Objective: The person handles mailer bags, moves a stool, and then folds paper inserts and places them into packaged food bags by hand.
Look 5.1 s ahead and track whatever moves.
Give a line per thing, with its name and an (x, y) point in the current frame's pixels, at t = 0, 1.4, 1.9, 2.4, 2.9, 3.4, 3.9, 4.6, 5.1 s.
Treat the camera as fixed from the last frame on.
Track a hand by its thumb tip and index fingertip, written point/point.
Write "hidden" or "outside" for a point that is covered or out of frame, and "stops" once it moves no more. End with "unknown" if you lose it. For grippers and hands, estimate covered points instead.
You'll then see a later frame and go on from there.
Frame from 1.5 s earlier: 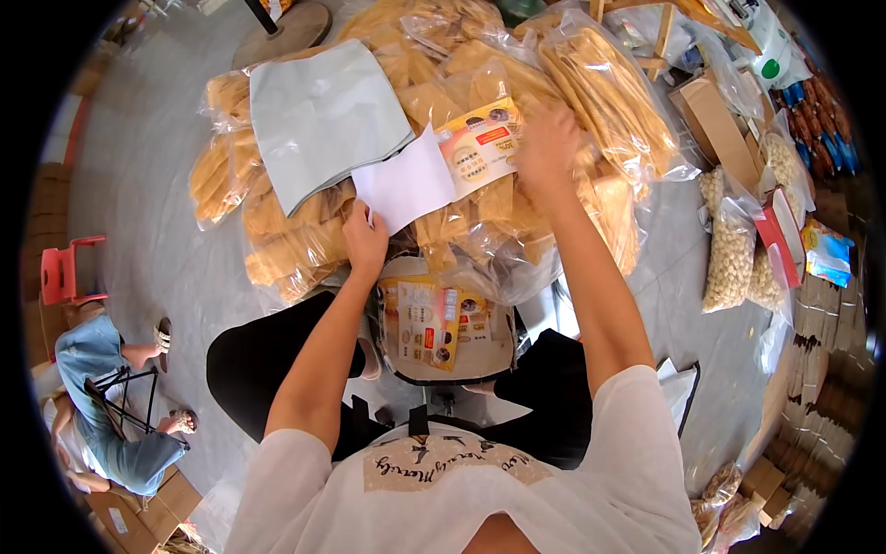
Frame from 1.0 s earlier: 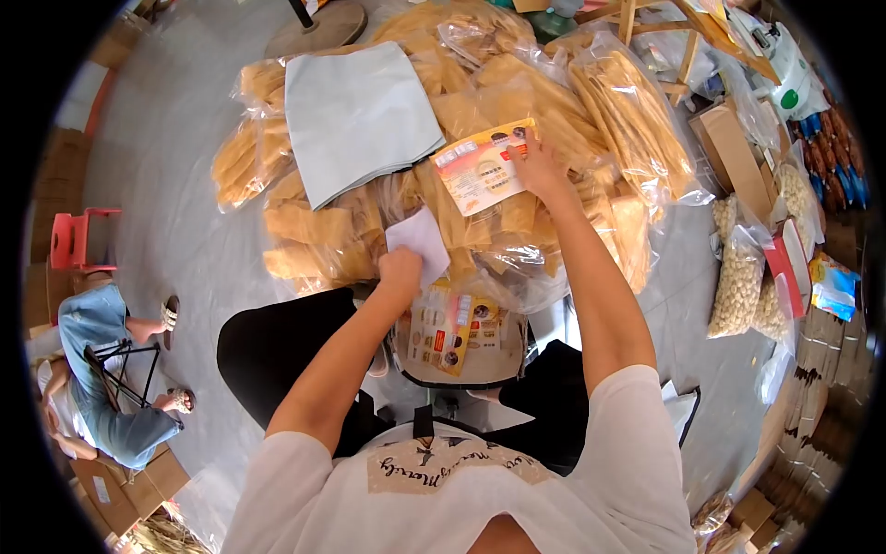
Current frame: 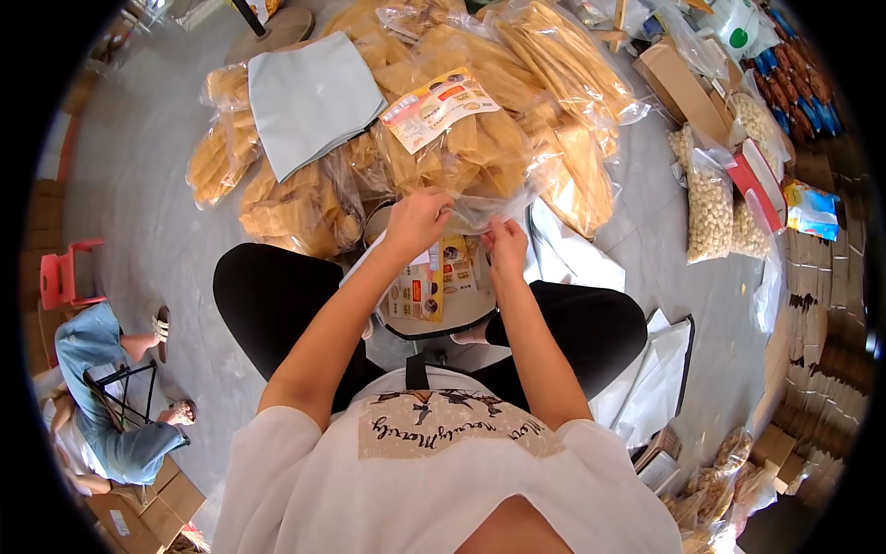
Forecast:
clear bag of dried tofu skin: (457, 145) (451, 156) (452, 164) (448, 170) (451, 163) (450, 158) (450, 150) (453, 157) (452, 164)
yellow and white product label: (439, 109) (444, 116) (442, 120) (440, 126) (443, 124) (442, 123) (440, 117) (441, 122) (441, 129)
white backing paper: (363, 266) (357, 310) (342, 312) (361, 300) (379, 289) (390, 274) (356, 233) (356, 257) (423, 284)
left hand: (450, 214)/(446, 207) (438, 261)/(434, 253) (414, 277)/(415, 272) (427, 288)/(413, 277) (471, 247)/(468, 239) (489, 221)/(484, 219) (461, 212)/(470, 198) (446, 234)/(448, 224) (447, 202)/(450, 196)
right hand: (498, 216)/(504, 220) (442, 252)/(439, 255) (457, 245)/(455, 255) (523, 206)/(522, 216) (522, 217)/(519, 227) (479, 238)/(481, 229) (444, 170)/(456, 146) (463, 191)/(470, 173) (450, 212)/(453, 194)

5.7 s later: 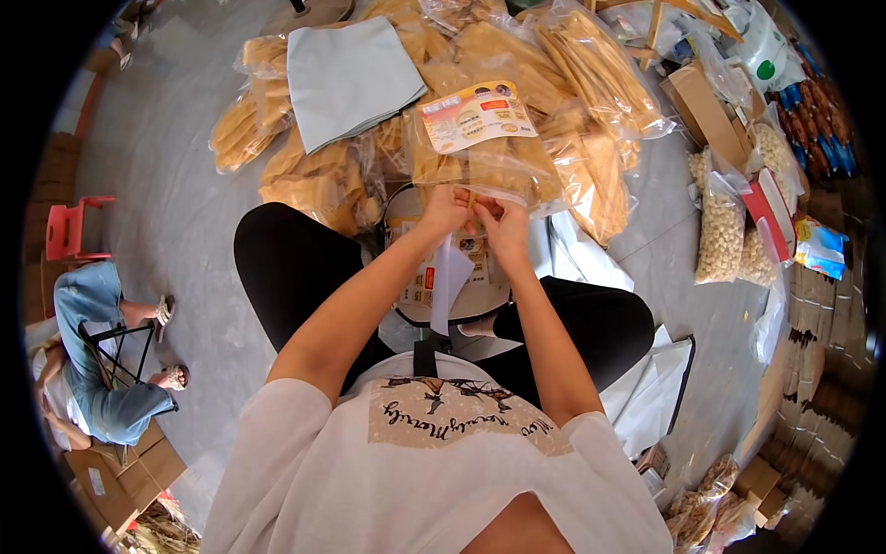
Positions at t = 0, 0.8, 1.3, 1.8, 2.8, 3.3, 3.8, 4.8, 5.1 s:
white backing paper: (448, 280) (444, 281) (441, 284) (443, 281) (441, 290) (465, 287) (471, 286) (380, 296) (359, 253)
left hand: (474, 214)/(481, 202) (476, 212)/(479, 213) (471, 209)/(475, 211) (471, 201)/(474, 208) (473, 213)/(480, 217) (478, 192)/(476, 206) (480, 197)/(476, 204) (425, 216)/(416, 184) (424, 205)/(432, 186)
right hand: (478, 206)/(482, 200) (477, 207)/(479, 207) (481, 208)/(485, 209) (488, 227)/(494, 226) (477, 208)/(483, 209) (484, 206)/(489, 204) (490, 208)/(491, 204) (474, 211)/(464, 209) (492, 171)/(485, 168)

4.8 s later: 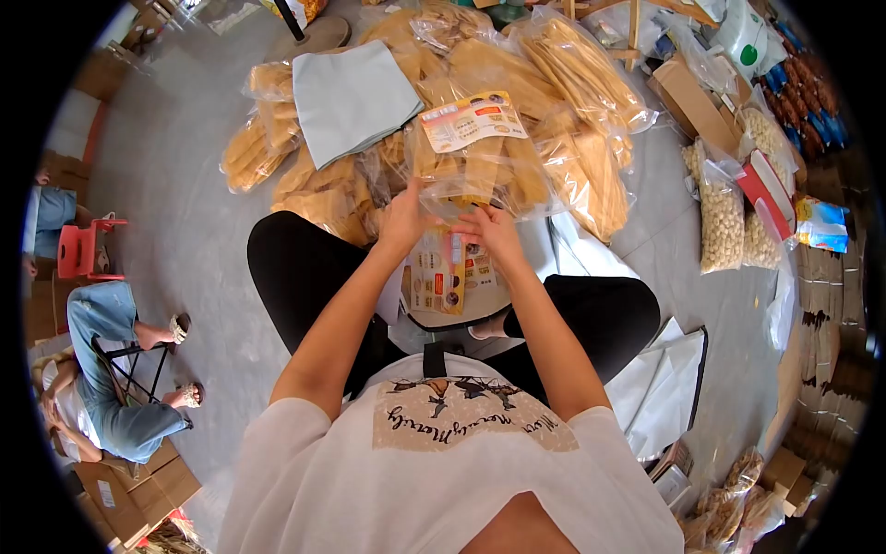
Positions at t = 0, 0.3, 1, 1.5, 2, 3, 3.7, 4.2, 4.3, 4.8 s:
clear bag of dried tofu skin: (478, 157) (477, 151) (473, 158) (465, 160) (473, 152) (477, 168) (482, 163) (480, 157) (485, 152) (525, 140)
yellow and white product label: (472, 122) (474, 118) (470, 118) (466, 121) (473, 117) (476, 126) (477, 122) (477, 115) (475, 112) (502, 113)
white backing paper: (390, 295) (369, 255) (382, 261) (392, 265) (387, 243) (486, 286) (448, 301) (442, 303) (445, 301) (438, 286)
left hand: (429, 217)/(419, 188) (428, 208)/(434, 190) (409, 213)/(403, 213) (478, 238)/(485, 219) (460, 214)/(458, 206) (523, 244)/(528, 224) (447, 212)/(444, 220) (441, 215)/(446, 224) (465, 214)/(469, 223) (397, 205)/(406, 211)
right hand: (474, 210)/(465, 210) (489, 173)/(482, 171) (487, 224)/(500, 192) (504, 223)/(501, 218) (526, 201)/(530, 202) (499, 210)/(536, 143) (535, 201)/(574, 186) (508, 205)/(506, 207) (525, 194)/(521, 196) (558, 182)/(567, 170)

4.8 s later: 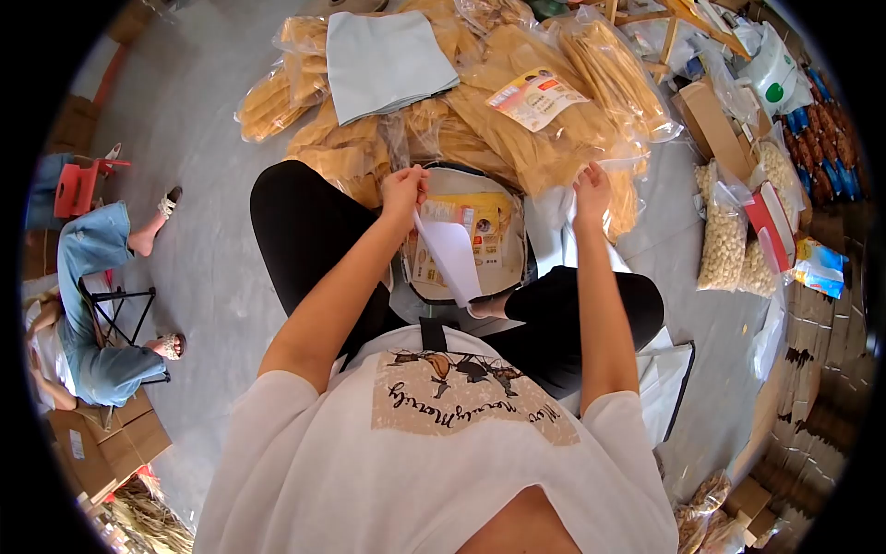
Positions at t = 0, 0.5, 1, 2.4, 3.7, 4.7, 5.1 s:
white backing paper: (450, 255) (436, 261) (412, 291) (415, 300) (410, 292) (396, 286) (377, 292)
yellow and white product label: (443, 238) (443, 238) (445, 219) (290, 252) (339, 255) (359, 215) (219, 254)
left hand: (421, 168)/(430, 176) (417, 191)/(418, 197) (423, 225)/(427, 219) (445, 216)/(444, 222) (437, 213)/(439, 217) (402, 209)/(408, 210) (392, 183)/(396, 183)
right hand: (581, 173)/(590, 163) (443, 246)/(451, 245) (451, 262)/(459, 257) (453, 214)/(450, 207) (443, 211)/(449, 214) (474, 199)/(471, 209) (424, 196)/(417, 183)

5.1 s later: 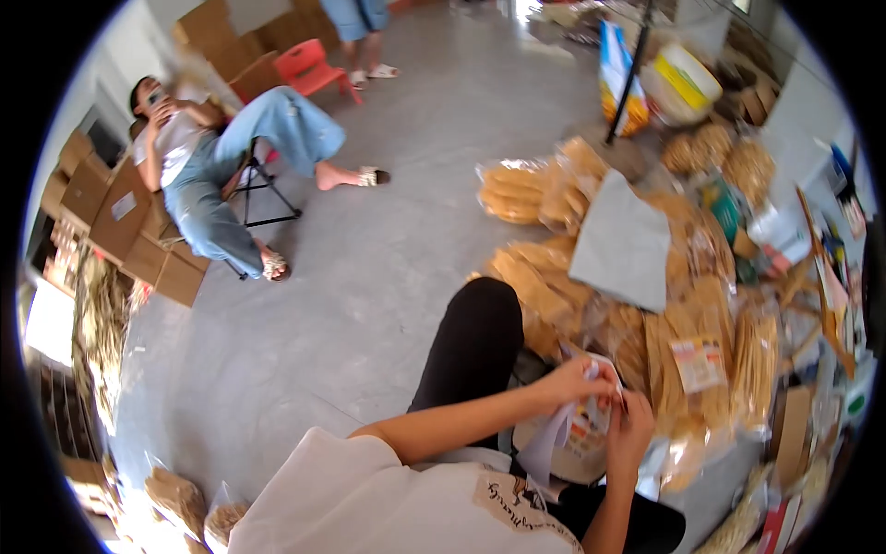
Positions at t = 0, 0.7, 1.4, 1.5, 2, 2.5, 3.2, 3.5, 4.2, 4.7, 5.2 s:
clear bag of dried tofu skin: (543, 291) (543, 291) (543, 291) (543, 291) (543, 291) (543, 291) (521, 285) (526, 296) (567, 355) (589, 411) (655, 392)
white backing paper: (544, 446) (492, 416) (520, 344) (518, 340) (511, 367) (503, 392) (512, 394) (502, 402) (505, 390) (487, 378) (583, 382)
yellow and white product label: (588, 413) (555, 398) (544, 272) (538, 270) (531, 287) (529, 301) (531, 301) (529, 303) (560, 342) (608, 408) (659, 407)
left hand: (615, 390)/(615, 390) (584, 351)/(583, 360) (481, 323)/(495, 319) (483, 318)/(485, 322) (501, 342)/(489, 321) (509, 366)/(511, 345) (497, 344)/(488, 324) (500, 350)/(502, 335) (483, 340)/(500, 331) (510, 298)/(516, 315) (640, 244)/(657, 225)
right hand: (616, 406)/(619, 394) (602, 352)/(604, 336) (552, 247)/(552, 234) (544, 249)/(543, 238) (532, 264)/(527, 249) (524, 282)/(524, 260) (529, 328)/(534, 297) (551, 341)/(577, 340) (583, 390)/(584, 387) (613, 464)/(615, 467) (637, 456)/(633, 445)

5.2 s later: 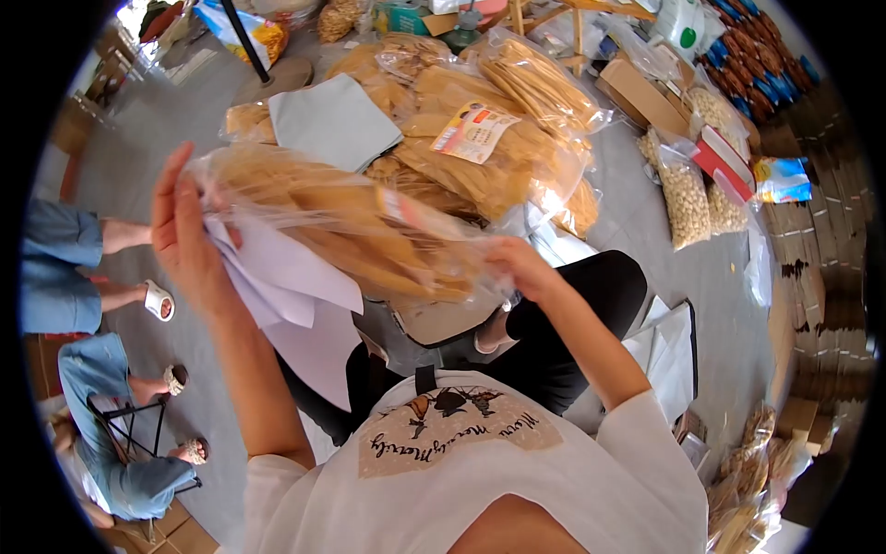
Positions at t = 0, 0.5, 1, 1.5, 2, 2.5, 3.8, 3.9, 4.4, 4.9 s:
clear bag of dried tofu skin: (501, 155) (500, 153) (437, 163) (338, 253) (217, 233) (282, 258) (287, 252) stops
clear bag of dried tofu skin: (346, 229) (316, 260) (288, 273) (291, 327) (185, 324) (335, 293) (335, 293) (335, 293) hidden hidden
yellow and white product label: (475, 132) (474, 131) hidden hidden hidden (269, 239) hidden hidden hidden hidden
white backing paper: (291, 298) (303, 287) (314, 349) (291, 367) (246, 279) (343, 359) (396, 337) (397, 335) (401, 326) (403, 351)
yellow and white product label: (436, 271) (436, 271) (436, 271) (436, 271) (436, 271) (424, 285) (438, 270) (442, 268) (429, 241) (438, 273)
left hand: (187, 181)/(192, 147) (204, 220)/(207, 194) (260, 265)/(243, 234) (212, 290)/(212, 273) (157, 237)/(158, 229) (343, 287)/(343, 285) (425, 252)/(420, 242) (425, 243)/(423, 232) (390, 223)/(386, 218) (433, 240)/(435, 247)
right hand: (487, 255)/(476, 251) (526, 199)/(527, 201) (370, 156)/(354, 152) (252, 313)/(233, 291) (369, 280)/(355, 236) (454, 278)/(455, 265) (458, 253)/(458, 257) (460, 244)/(461, 246) (465, 228)/(465, 221) (439, 248)/(431, 229)

